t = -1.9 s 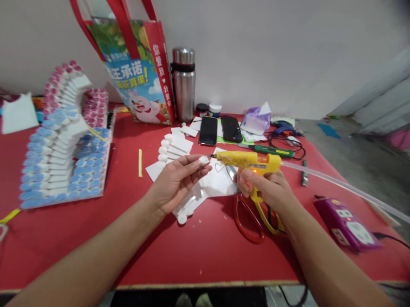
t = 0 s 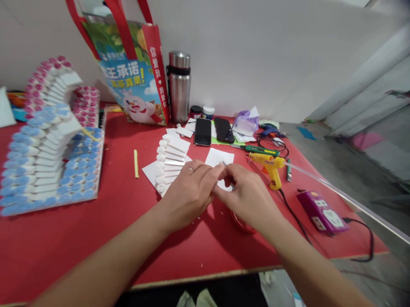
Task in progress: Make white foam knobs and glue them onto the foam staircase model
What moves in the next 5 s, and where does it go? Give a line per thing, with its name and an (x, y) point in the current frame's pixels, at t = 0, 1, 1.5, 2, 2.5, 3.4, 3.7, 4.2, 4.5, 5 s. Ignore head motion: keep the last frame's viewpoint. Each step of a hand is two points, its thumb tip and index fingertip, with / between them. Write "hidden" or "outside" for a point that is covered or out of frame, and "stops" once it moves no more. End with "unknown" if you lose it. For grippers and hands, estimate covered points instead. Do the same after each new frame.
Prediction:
white foam knob: hidden (166, 122) (165, 123) (166, 124) (165, 126) (166, 127) (166, 126) (170, 128) (170, 130) (175, 134)
left hand: (217, 187)/(228, 169) (168, 134)/(168, 141) (172, 134)/(169, 136) (171, 135)/(169, 137) (172, 134)/(169, 136) (172, 137)/(169, 136) (172, 137)/(169, 137) (170, 138)/(171, 141) (171, 137)/(172, 141) (160, 132)/(153, 125)
right hand: (214, 185)/(221, 183) (175, 133)/(176, 131) (175, 136)/(173, 134) (174, 135)/(169, 132) (174, 135)/(168, 134) (174, 134)/(168, 133) (175, 133)/(168, 131) (179, 135)/(172, 131) (178, 136)/(172, 134) (181, 135)/(172, 126)

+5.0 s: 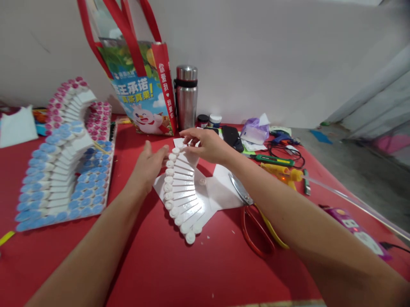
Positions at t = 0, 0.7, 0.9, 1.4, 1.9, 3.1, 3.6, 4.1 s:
white foam knob: (202, 181) (202, 181) (202, 181) (202, 181) (202, 181) (202, 181) (208, 194) (192, 209)
left hand: (166, 144)/(160, 136) (211, 209)/(216, 209) (230, 227)/(234, 206) (232, 220)/(241, 205) (231, 224)/(239, 211) (191, 238)/(197, 236) (185, 232)/(179, 228) (162, 216)/(164, 213)
right hand: (187, 147)/(179, 137) (233, 171)/(224, 168) (246, 198)/(236, 190) (242, 195)/(232, 199) (235, 202)/(229, 202) (199, 183)/(201, 179) (210, 197)/(205, 191) (194, 215)/(191, 210)

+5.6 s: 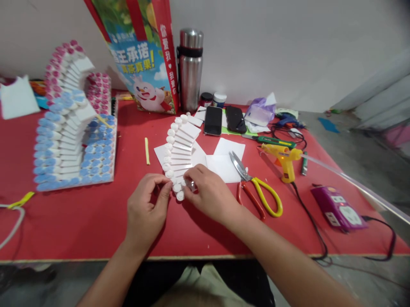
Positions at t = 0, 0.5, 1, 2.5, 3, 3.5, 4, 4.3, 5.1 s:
yellow hot glue gun: (284, 154) (284, 154) (284, 154) (284, 154) (284, 155) (297, 157) (267, 171) (262, 172) (260, 170)
white foam knob: (183, 182) (182, 184) hidden hidden (177, 148) (211, 161) stops
left hand: (169, 184)/(170, 184) (170, 182)/(170, 183) (211, 201)/(208, 217) (187, 185)/(186, 187) (177, 149)/(182, 141) (210, 162)/(214, 155) (209, 163)/(212, 155) (208, 165)/(213, 157) (209, 165)/(212, 159)
right hand: (186, 186)/(185, 183) (187, 189)/(182, 184) (238, 185)/(234, 183) (290, 183)/(296, 175) (275, 157)/(276, 159) (278, 162)/(278, 172) (253, 182)/(249, 192) (250, 182)/(249, 196) (247, 180)/(251, 199)

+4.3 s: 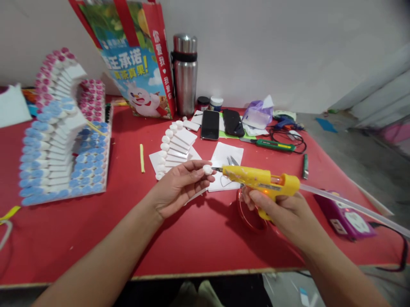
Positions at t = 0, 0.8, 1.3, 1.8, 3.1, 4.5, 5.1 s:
yellow hot glue gun: (261, 180) (258, 178) (259, 179) (258, 180) (292, 166) stops
white foam knob: (208, 170) (208, 171) (206, 168) (207, 168) (209, 176) (196, 187) (177, 189)
left hand: (205, 173)/(209, 163) (205, 173)/(208, 166) (204, 171)/(205, 164) (205, 172)/(205, 165) (211, 181)/(207, 172) (174, 188)/(180, 164) (164, 193)/(158, 200)
right hand: (249, 191)/(249, 205) (246, 188)/(250, 208) (246, 189)/(251, 209) (245, 190)/(246, 205) (289, 190)/(298, 184) (196, 194)/(195, 186) (180, 194)/(179, 190)

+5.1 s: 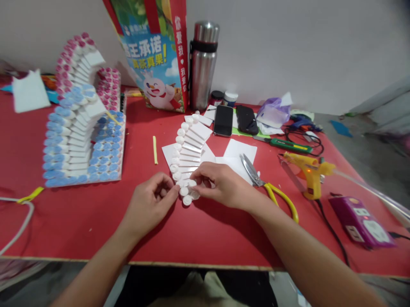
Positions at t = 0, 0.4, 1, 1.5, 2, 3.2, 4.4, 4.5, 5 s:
white foam knob: (192, 183) (190, 185) (187, 187) (186, 188) (187, 189) (192, 193) (166, 176) stops
white foam staircase model: (190, 158) (190, 158) (190, 158) (190, 158) (190, 158) (190, 160) (179, 146) stops
left hand: (178, 186)/(172, 192) (182, 189)/(174, 193) (182, 192)/(174, 194) (183, 192)/(175, 194) (183, 192)/(174, 194) (182, 198)/(194, 187) (169, 179)/(152, 146) (167, 179)/(151, 145) (200, 200)/(212, 175)
right hand: (194, 188)/(193, 184) (193, 189)/(193, 187) (194, 189)/(192, 191) (194, 190)/(194, 191) (196, 186)/(191, 186) (201, 197)/(193, 200) (226, 194)/(218, 190) (222, 192)/(215, 192) (238, 230)/(224, 229)

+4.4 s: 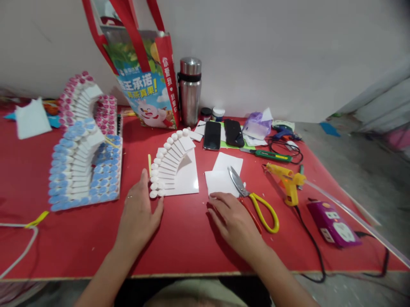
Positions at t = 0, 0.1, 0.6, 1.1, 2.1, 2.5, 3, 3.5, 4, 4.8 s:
red and yellow scissors: (245, 194) (245, 194) (245, 194) (245, 194) (275, 198) (265, 193) (266, 188) stops
white foam sheet: (228, 164) (228, 164) (228, 164) (228, 164) (228, 164) (228, 164) (228, 164) (228, 164) (228, 164) (216, 169)
white foam sheet: (220, 182) (220, 182) (220, 182) (220, 182) (220, 182) (217, 182) (232, 194) (225, 194) (228, 187) (228, 187)
left hand: (163, 196)/(146, 168) (161, 195)/(145, 167) (190, 214)/(198, 193) (222, 201)/(222, 183) (245, 192)/(250, 188) (242, 184)/(245, 190) (238, 180)/(240, 179) (228, 183)/(224, 176) (214, 173)/(217, 171) (200, 167)/(201, 157)
right hand: (213, 207)/(207, 203) (209, 205)/(204, 205) (225, 238)/(214, 239) (269, 230)/(268, 214) (268, 218)/(268, 199) (262, 207)/(264, 195) (249, 186)/(244, 185) (229, 187)/(223, 184) (269, 247)/(264, 246) (222, 174)/(222, 176)

